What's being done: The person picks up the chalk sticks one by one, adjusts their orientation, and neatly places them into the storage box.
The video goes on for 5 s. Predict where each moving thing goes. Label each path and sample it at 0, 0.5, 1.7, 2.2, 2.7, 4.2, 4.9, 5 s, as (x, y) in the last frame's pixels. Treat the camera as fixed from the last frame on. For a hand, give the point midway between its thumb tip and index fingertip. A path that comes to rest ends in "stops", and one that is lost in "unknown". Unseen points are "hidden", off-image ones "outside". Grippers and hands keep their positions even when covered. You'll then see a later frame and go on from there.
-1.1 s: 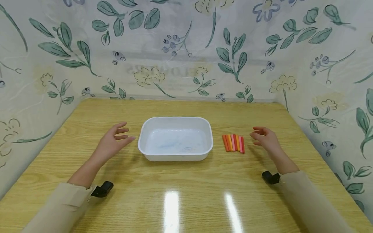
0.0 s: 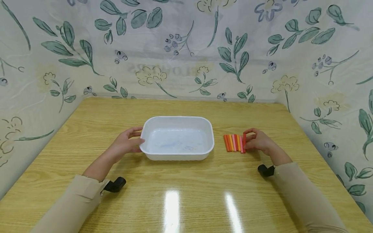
red chalk stick: (244, 142) (243, 135) (221, 120) (209, 117) (196, 111) (154, 128) (152, 134) (153, 135)
right hand: (233, 139) (233, 131) (212, 116) (200, 113) (186, 109) (146, 129) (144, 135) (144, 136)

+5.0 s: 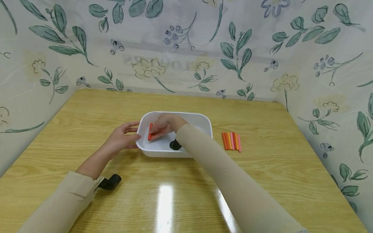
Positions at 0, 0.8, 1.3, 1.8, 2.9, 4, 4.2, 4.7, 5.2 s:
right hand: (140, 133) (145, 123) (154, 117) (167, 120) (204, 123) (228, 131) (230, 132) (228, 139) (228, 134)

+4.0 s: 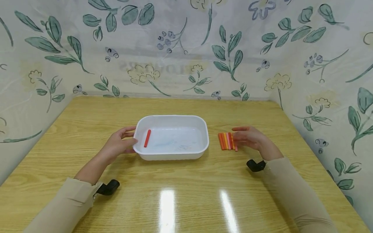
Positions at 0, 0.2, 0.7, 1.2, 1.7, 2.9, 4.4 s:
pink chalk stick: (235, 143) (235, 143) (235, 142) (236, 139) (230, 130) (209, 115) (158, 123)
right hand: (223, 132) (225, 133) (224, 139) (224, 134) (220, 126) (199, 113) (149, 123)

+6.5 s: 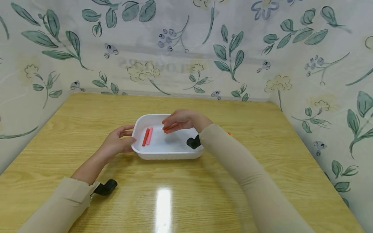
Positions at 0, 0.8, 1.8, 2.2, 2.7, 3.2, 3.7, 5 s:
yellow-orange chalk stick: (232, 143) (232, 143) (232, 143) (232, 143) (232, 143) (232, 143) (232, 142) (228, 126)
right hand: (154, 124) (175, 126) (202, 131) (213, 134) (221, 135) (224, 136) (221, 139) (219, 124)

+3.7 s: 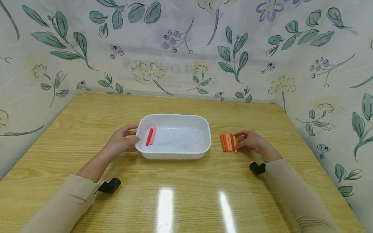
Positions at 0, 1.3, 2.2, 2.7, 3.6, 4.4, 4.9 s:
yellow-orange chalk stick: (235, 143) (231, 128) (218, 119) (207, 113) (178, 108) (160, 123) (158, 131)
right hand: (224, 140) (222, 124) (208, 116) (197, 110) (169, 107) (151, 123) (149, 131)

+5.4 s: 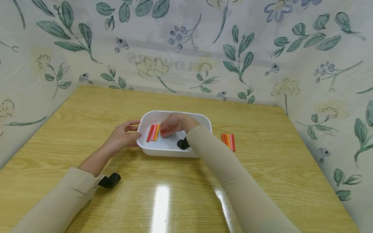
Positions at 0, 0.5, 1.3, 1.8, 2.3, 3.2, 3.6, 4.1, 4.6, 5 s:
red chalk stick: (234, 142) (234, 142) (234, 142) (234, 142) (234, 142) (234, 142) (234, 142) (236, 141) (240, 137) (239, 132)
right hand: (151, 128) (156, 119) (185, 124) (197, 130) (211, 135) (227, 136) (226, 136) (224, 138) (226, 132) (225, 128)

